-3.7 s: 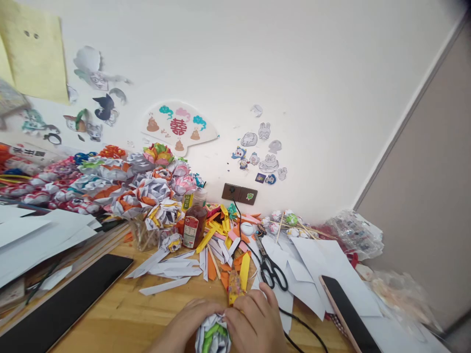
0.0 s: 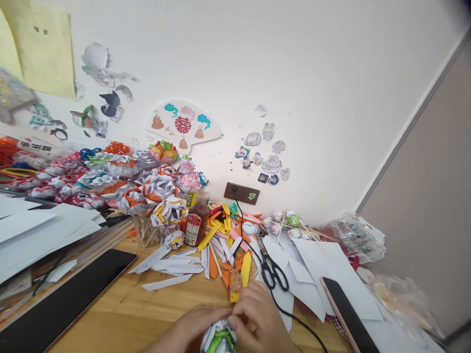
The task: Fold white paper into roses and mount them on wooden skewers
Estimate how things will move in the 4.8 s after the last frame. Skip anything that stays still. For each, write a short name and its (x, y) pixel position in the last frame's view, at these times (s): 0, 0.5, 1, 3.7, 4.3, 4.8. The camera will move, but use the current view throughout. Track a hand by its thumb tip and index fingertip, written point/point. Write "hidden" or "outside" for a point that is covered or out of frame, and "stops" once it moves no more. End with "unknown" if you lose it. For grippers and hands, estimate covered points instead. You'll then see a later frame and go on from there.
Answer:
white and green paper rose: (219, 339) (217, 346) (220, 339) (221, 340) (221, 328) (219, 326)
right hand: (235, 314)/(235, 326) (227, 325)/(227, 331) (231, 312)/(231, 319) (235, 306)/(231, 321) (247, 298)/(233, 290) (233, 305)/(233, 307)

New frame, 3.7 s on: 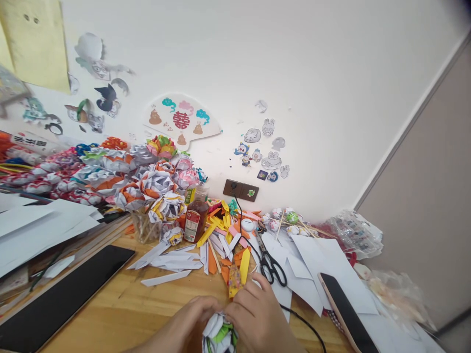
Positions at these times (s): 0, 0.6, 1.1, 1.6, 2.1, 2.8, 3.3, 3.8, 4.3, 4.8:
white and green paper rose: (219, 335) (220, 323) (217, 322) (216, 329) (215, 334) (214, 333) (214, 334) (214, 331) (214, 333) (215, 337)
right hand: (234, 302)/(230, 317) (246, 293)/(232, 286) (231, 300)/(232, 303) (230, 304)/(230, 308) (231, 310)/(228, 314) (234, 305)/(225, 312) (236, 306)/(228, 316) (235, 308)/(224, 309) (236, 306)/(224, 309) (231, 312)/(228, 320)

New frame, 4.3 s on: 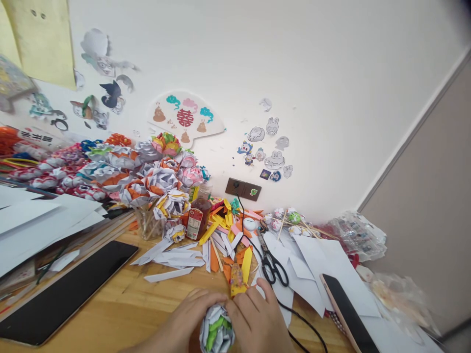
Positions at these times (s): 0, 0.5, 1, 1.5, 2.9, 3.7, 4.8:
white and green paper rose: (217, 330) (218, 335) (219, 332) (218, 319) (208, 307) stops
left hand: (202, 347)/(226, 304) (211, 352)/(232, 315) (217, 352)/(231, 313) (215, 330)/(229, 305) (222, 328)/(215, 338) (218, 329)/(213, 336) (221, 323)/(213, 328)
right hand: (239, 305)/(227, 307) (234, 310)/(230, 318) (237, 298)/(232, 308) (249, 294)/(242, 309) (219, 329)/(223, 327) (227, 325)/(228, 321) (222, 324)/(223, 326)

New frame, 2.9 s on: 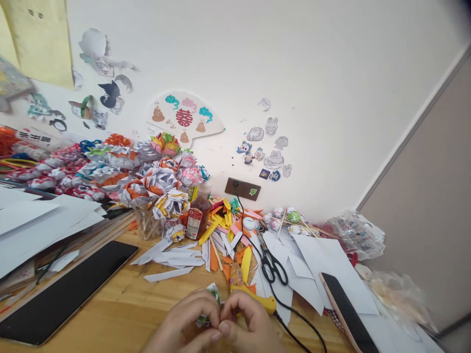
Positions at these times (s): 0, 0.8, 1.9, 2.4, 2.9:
left hand: (221, 326)/(215, 336) (217, 327)/(213, 334) (220, 322)/(213, 327) (223, 326)/(214, 327) (222, 331)/(212, 332)

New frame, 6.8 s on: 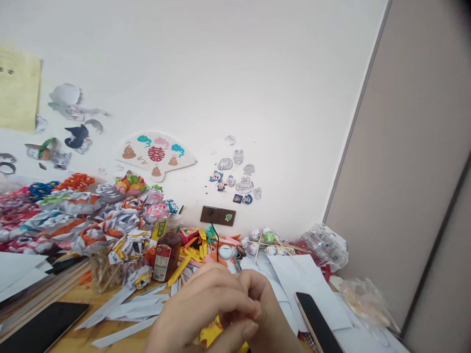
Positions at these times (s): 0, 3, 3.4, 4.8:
right hand: (256, 316)/(244, 313) (241, 288)/(230, 308) (240, 296)/(231, 316) (220, 341)/outside

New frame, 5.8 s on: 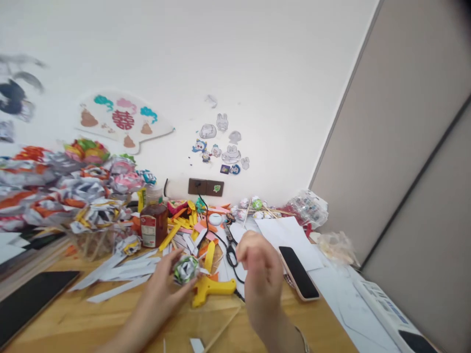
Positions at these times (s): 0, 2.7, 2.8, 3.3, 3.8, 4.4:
white and green paper rose: (186, 269) (210, 269) (212, 266) (213, 263) (217, 262) (213, 270)
left hand: (191, 274)/(182, 252) (181, 228)/(180, 232) (206, 235)/(205, 243) (214, 251)/(217, 250) (216, 252)/(222, 254) (214, 258)/(212, 261)
right hand: (233, 245)/(234, 267) (220, 255)/(219, 254) (221, 254)/(220, 252) (224, 260)/(219, 254) (225, 260)/(217, 248) (218, 263)/(220, 261)

